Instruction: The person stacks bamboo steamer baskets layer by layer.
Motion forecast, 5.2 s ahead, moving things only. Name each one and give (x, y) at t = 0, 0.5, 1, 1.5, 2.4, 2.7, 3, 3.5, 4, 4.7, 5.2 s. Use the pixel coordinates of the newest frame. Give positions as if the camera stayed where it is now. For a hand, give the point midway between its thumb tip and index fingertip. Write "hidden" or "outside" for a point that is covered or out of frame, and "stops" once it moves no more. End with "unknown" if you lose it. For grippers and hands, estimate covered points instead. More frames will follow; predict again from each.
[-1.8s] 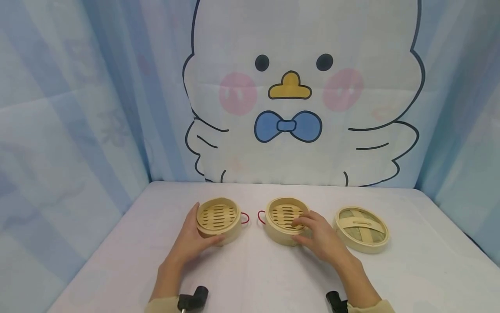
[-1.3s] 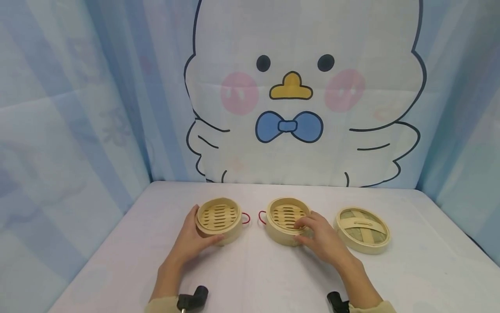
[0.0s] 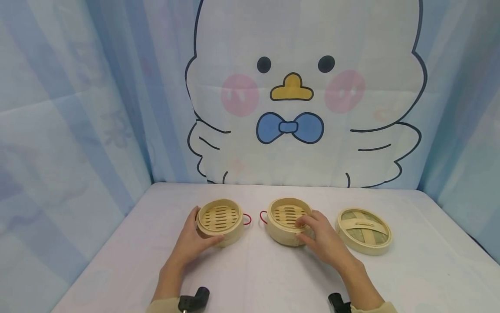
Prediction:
bamboo steamer basket with red handles: hidden (223, 223) (229, 224) (230, 225) (230, 231) (229, 235) stops
bamboo steamer basket with red handles: (289, 222) (290, 218) (282, 210) (262, 199) (232, 207) (229, 209) stops
right hand: (297, 231) (297, 227) (289, 222) (269, 211) (238, 216) (235, 218) (233, 221) (231, 220) (231, 220) (232, 219) (248, 210)

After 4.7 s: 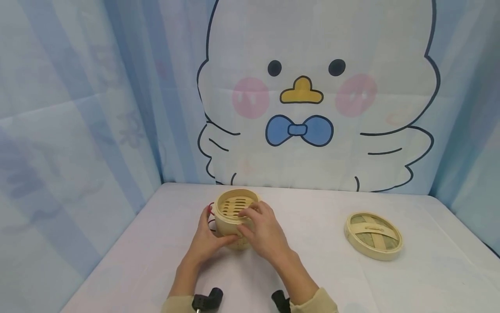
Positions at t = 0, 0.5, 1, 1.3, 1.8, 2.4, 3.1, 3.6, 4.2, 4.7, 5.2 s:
left hand: (226, 217) (223, 212) (229, 208) stops
right hand: (241, 220) (257, 211) (305, 204) (345, 204) (370, 210) (371, 224) (370, 228) (371, 228) (371, 227) stops

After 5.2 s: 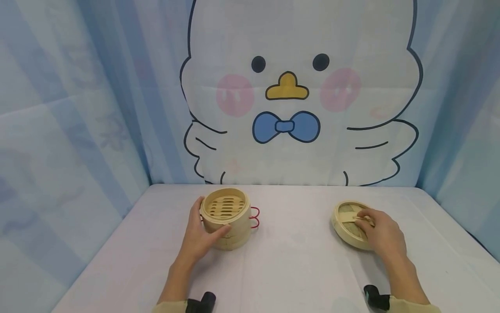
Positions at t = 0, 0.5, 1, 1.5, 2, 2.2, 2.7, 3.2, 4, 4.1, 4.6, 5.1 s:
woven bamboo steamer lid: (357, 224) (355, 217) (344, 210) (328, 203) (313, 202) (306, 201) (292, 199) (278, 199) (256, 195) (253, 195) (242, 192) (231, 193)
right hand: (358, 218) (357, 211) (347, 204) (332, 197) (317, 197) (312, 196) (297, 194) (282, 195) (259, 191) (257, 191) (246, 188) (235, 189)

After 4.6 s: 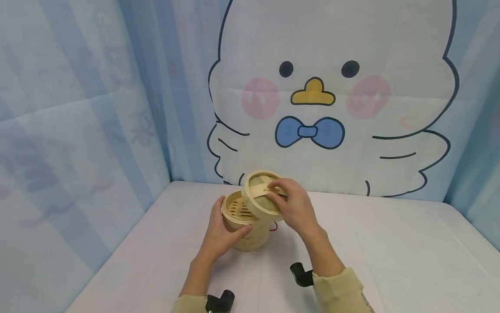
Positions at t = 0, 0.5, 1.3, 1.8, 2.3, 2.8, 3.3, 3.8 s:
woven bamboo steamer lid: (266, 195) (255, 195) (245, 198) stops
right hand: (269, 191) (258, 191) (245, 193) (243, 194) (243, 194) (243, 194) (249, 192) (281, 200)

